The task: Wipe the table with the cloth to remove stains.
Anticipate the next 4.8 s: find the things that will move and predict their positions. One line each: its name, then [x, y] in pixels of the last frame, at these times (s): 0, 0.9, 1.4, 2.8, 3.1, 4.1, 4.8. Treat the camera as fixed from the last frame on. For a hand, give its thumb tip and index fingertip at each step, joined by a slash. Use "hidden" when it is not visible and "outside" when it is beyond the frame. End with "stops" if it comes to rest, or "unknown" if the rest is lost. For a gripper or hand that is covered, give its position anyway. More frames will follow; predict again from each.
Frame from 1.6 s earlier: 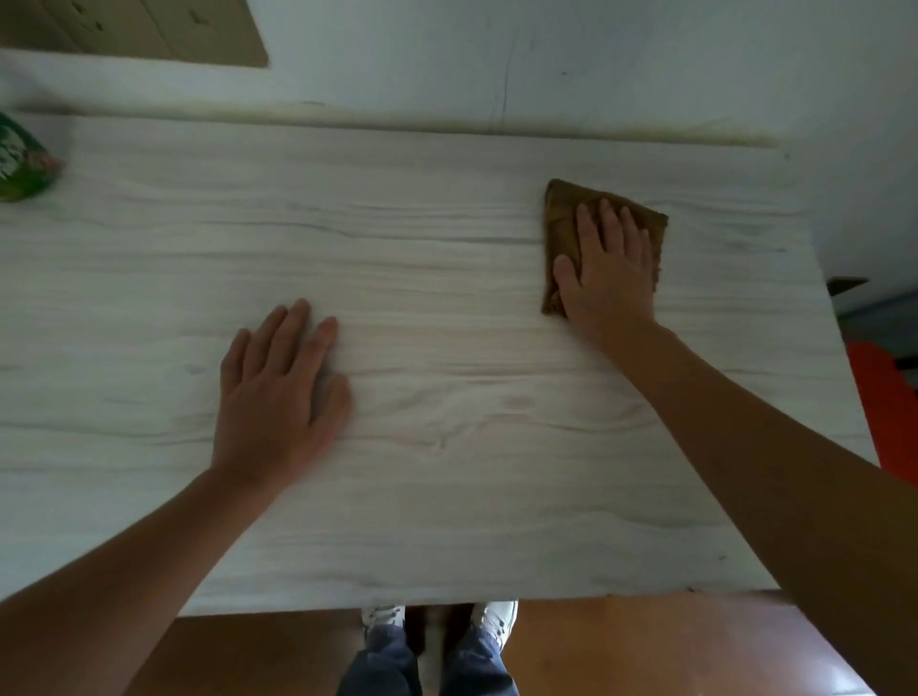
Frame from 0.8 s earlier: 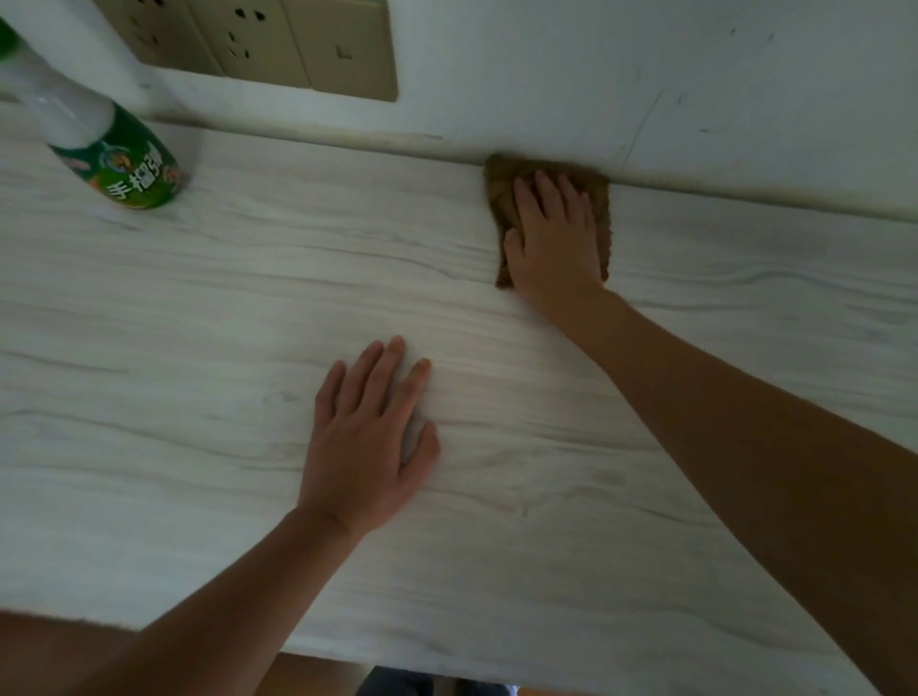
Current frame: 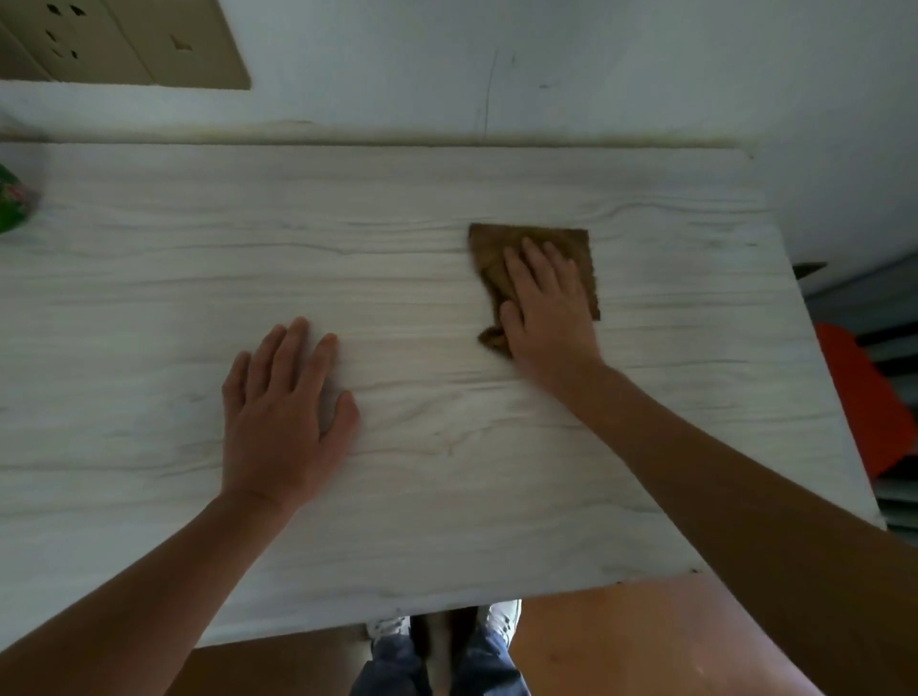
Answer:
brown cloth: [534, 280] [502, 453] [672, 485] [760, 283] [739, 210] [827, 459] [671, 537]
left hand: [342, 394]/[321, 341] [346, 401]/[325, 345] [500, 471]/[488, 415] [651, 408]/[625, 362] [650, 409]/[627, 361] [656, 410]/[629, 365] [289, 561]/[272, 497]
right hand: [506, 305]/[510, 261] [483, 491]/[483, 425] [658, 509]/[674, 452] [745, 304]/[751, 264] [729, 227]/[736, 188] [817, 493]/[822, 438] [639, 598]/[645, 530]

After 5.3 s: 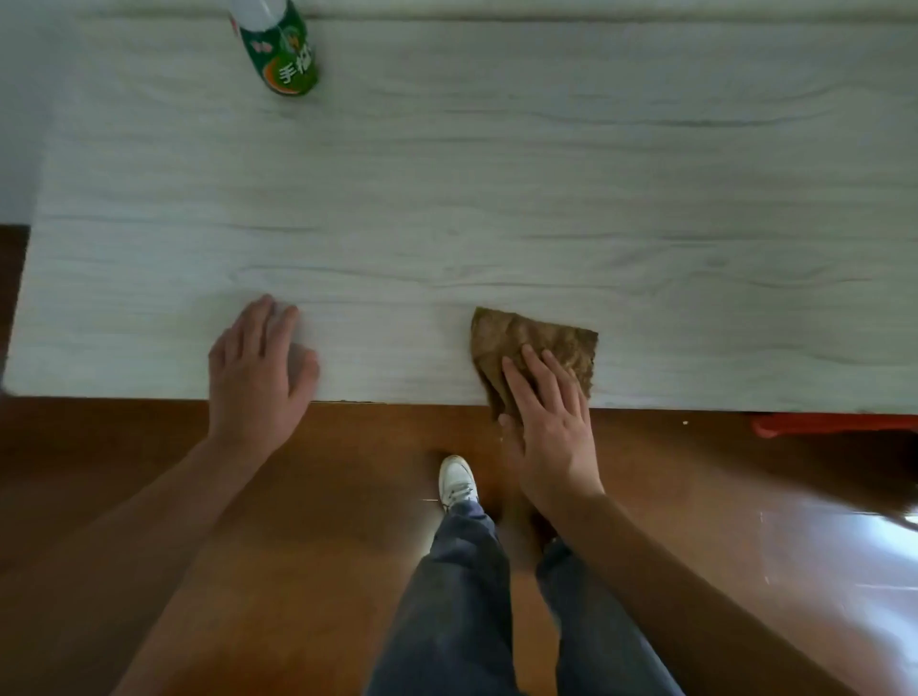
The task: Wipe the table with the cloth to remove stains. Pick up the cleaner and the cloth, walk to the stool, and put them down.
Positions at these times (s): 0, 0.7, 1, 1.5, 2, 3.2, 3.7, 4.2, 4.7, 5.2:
brown cloth: [532, 359] [346, 349] [219, 345] [140, 341] [36, 315] [206, 273] [261, 240] [254, 249] [292, 238] [391, 280]
green and white spray bottle: [270, 32] [270, 32] [270, 32] [270, 32] [270, 32] [270, 32] [270, 32] [270, 32] [279, 13] [278, 11]
left hand: [310, 355]/[289, 317] [144, 376]/[125, 345] [99, 388]/[98, 357] [33, 388]/[51, 359] outside [126, 284]/[119, 260] [216, 237]/[211, 240] [220, 228]/[223, 223] [257, 63]/[232, 16] [297, 53]/[270, 8]
right hand: [508, 409]/[512, 359] [334, 404]/[326, 352] [205, 399]/[201, 349] [127, 390]/[125, 341] [32, 354]/[31, 309] [220, 266]/[209, 257] [281, 210]/[271, 200] [257, 223]/[277, 206] [309, 229]/[321, 225] [398, 259]/[415, 273]

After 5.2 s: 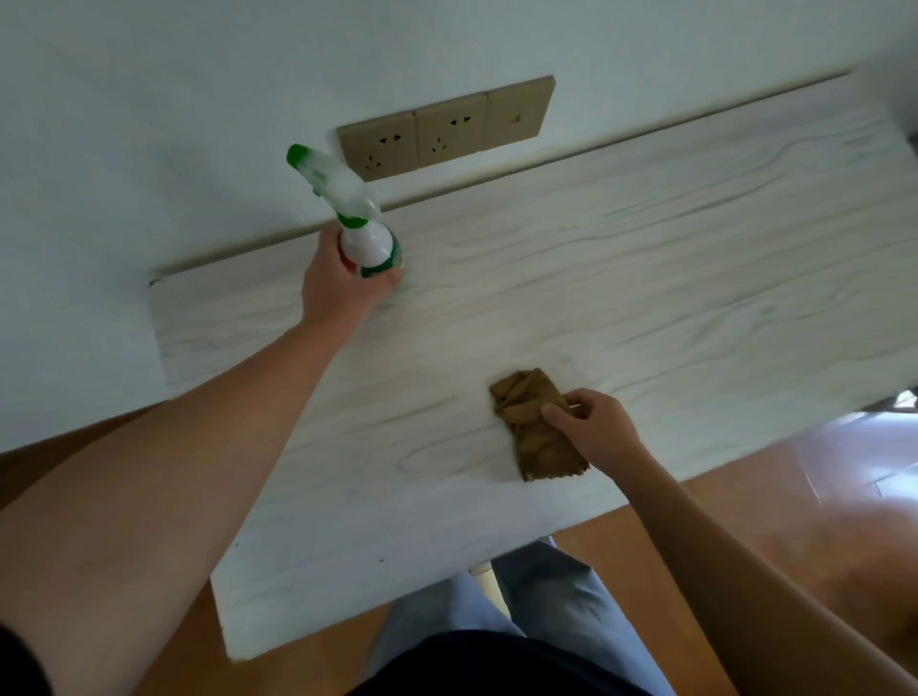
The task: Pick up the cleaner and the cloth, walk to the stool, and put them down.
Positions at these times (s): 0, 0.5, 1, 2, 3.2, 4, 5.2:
brown cloth: [539, 423] [545, 485] [520, 600] outside outside outside outside
green and white spray bottle: [361, 232] [343, 487] [263, 691] outside outside outside outside
left hand: [405, 270]/[358, 235] [403, 522]/[342, 478] outside/[270, 687] outside outside outside outside
right hand: [542, 406]/[554, 409] [545, 481]/[549, 473] [518, 598]/[524, 584] outside outside outside outside

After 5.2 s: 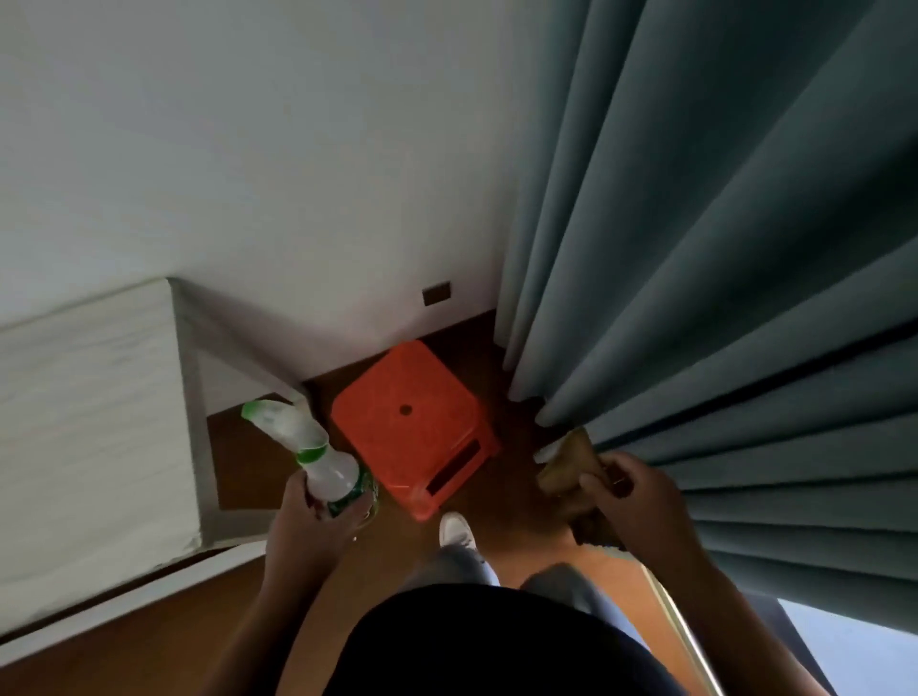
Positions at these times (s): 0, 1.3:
brown cloth: [579, 484] [414, 377]
green and white spray bottle: [326, 466] [345, 411]
left hand: [372, 496]/[326, 472] [376, 408]/[340, 406]
right hand: [580, 482]/[588, 474] [420, 370]/[419, 368]

